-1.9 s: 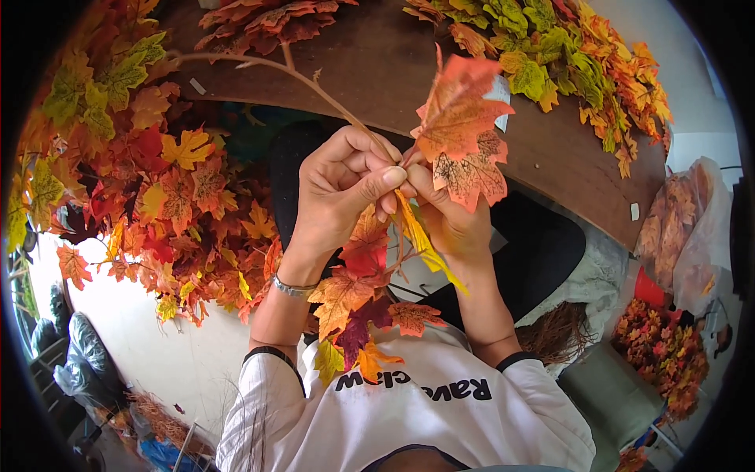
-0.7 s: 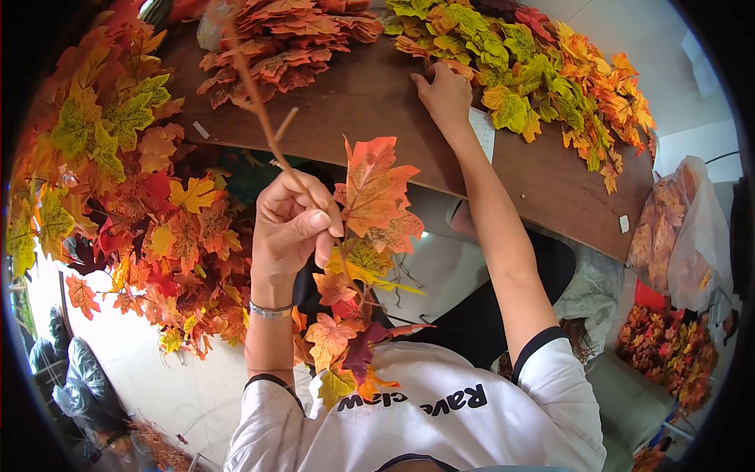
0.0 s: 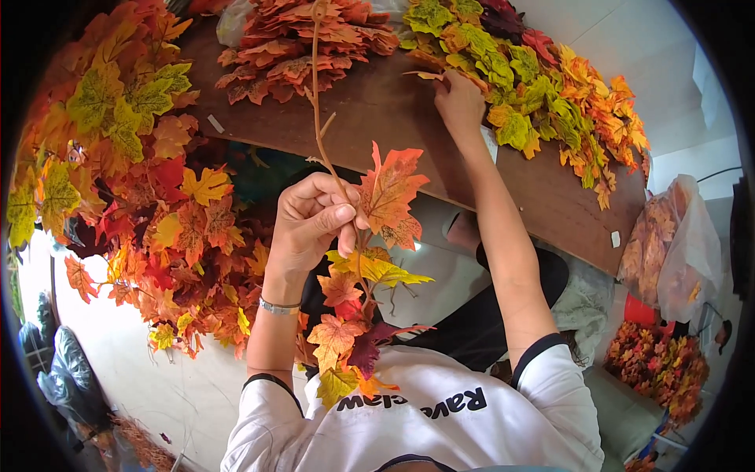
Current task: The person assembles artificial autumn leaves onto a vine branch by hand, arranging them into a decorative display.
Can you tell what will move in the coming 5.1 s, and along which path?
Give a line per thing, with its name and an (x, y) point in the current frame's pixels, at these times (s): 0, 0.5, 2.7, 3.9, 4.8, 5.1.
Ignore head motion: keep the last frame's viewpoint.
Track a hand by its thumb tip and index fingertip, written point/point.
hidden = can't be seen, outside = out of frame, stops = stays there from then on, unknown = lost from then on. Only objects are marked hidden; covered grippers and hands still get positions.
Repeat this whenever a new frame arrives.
brown vine branch with autumn leaves: (359, 257) (360, 265) (385, 275) (364, 272) (147, 397) (255, 327)
speckled coral maple leaf sprig: (390, 197) (383, 187) (418, 176) (407, 176) (124, 459) (296, 340)
yellow-orange maple leaf sprig: (439, 76) (479, 100) (407, 128) (371, 212) (271, 300) (240, 329)
left hand: (344, 205)/(347, 196) (353, 196)/(353, 193) (395, 208)/(386, 204) (348, 214)/(325, 174) (122, 322)/(129, 312) (258, 305)/(279, 293)
right hand: (438, 81)/(447, 81) (488, 108)/(491, 110) (426, 175)/(396, 182) (381, 231)/(384, 219) (400, 121)/(396, 120) (361, 26)/(366, 27)

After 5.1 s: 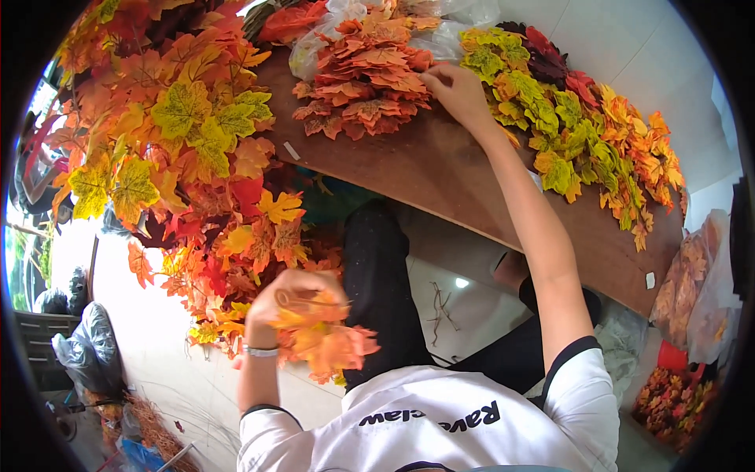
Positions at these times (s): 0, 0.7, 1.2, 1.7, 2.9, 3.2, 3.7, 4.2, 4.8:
brown vine branch with autumn leaves: (316, 333) (351, 273) (403, 282) (420, 261) (415, 258) (419, 262) stops
speckled coral maple leaf sprig: (352, 348) (369, 318) (396, 335) (413, 310) (418, 301) (422, 305) (414, 309) stops
yellow-orange maple leaf sprig: (313, 328) (349, 273) (411, 280) (430, 255) (422, 256) (424, 258) stops
red-orange maple leaf sprig: hidden hidden hidden hidden hidden hidden (351, 27) (382, 30) (372, 32)
left hand: (325, 313)/(341, 307) (359, 250)/(372, 256) (435, 266)/(441, 268) (460, 239)/(475, 238) (443, 237)/(462, 235) (443, 244)/(460, 240) (439, 249)/(460, 240) (443, 253)/(446, 241) (441, 254)/(449, 243)
right hand: (425, 76)/(429, 77) (388, 53)/(398, 55) (335, 50)/(336, 43) (369, 54)/(369, 49) (381, 42)/(383, 36) (363, 43)/(367, 38) (373, 27)/(372, 26) (376, 15)/(385, 14) (386, 30)/(386, 32)

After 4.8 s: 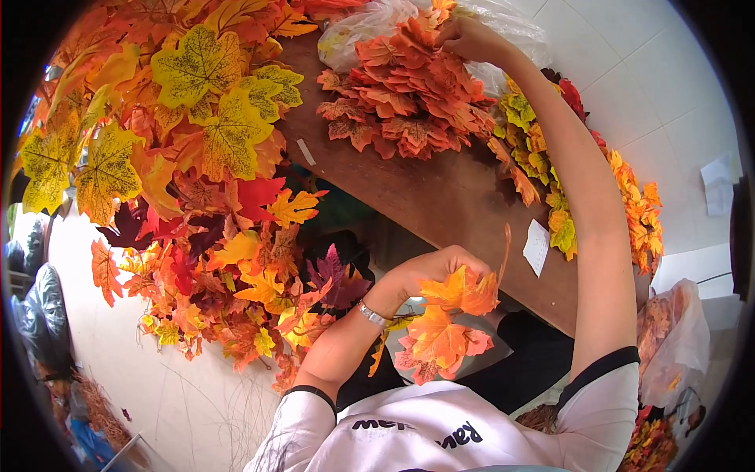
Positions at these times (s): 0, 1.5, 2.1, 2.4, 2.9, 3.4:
brown vine branch with autumn leaves: (442, 316) (485, 311) (490, 325) (484, 325) stops
speckled coral maple leaf sprig: (436, 361) (505, 348) (527, 338) stops
yellow-orange maple leaf sprig: (448, 314) (480, 308) (490, 332) (488, 333) (497, 342) (495, 342)
red-orange maple leaf sprig: (429, 41) (540, 217) (562, 245) (563, 252) stops
left hand: (471, 309)/(479, 297) (490, 286)/(498, 251) (493, 291)/(499, 278) (501, 304)/(498, 281) (508, 316)/(515, 296) (506, 315)/(510, 293)
right hand: (446, 45)/(443, 47) (516, 246)/(504, 237) (528, 269)/(517, 272) (523, 277)/(513, 275) stops

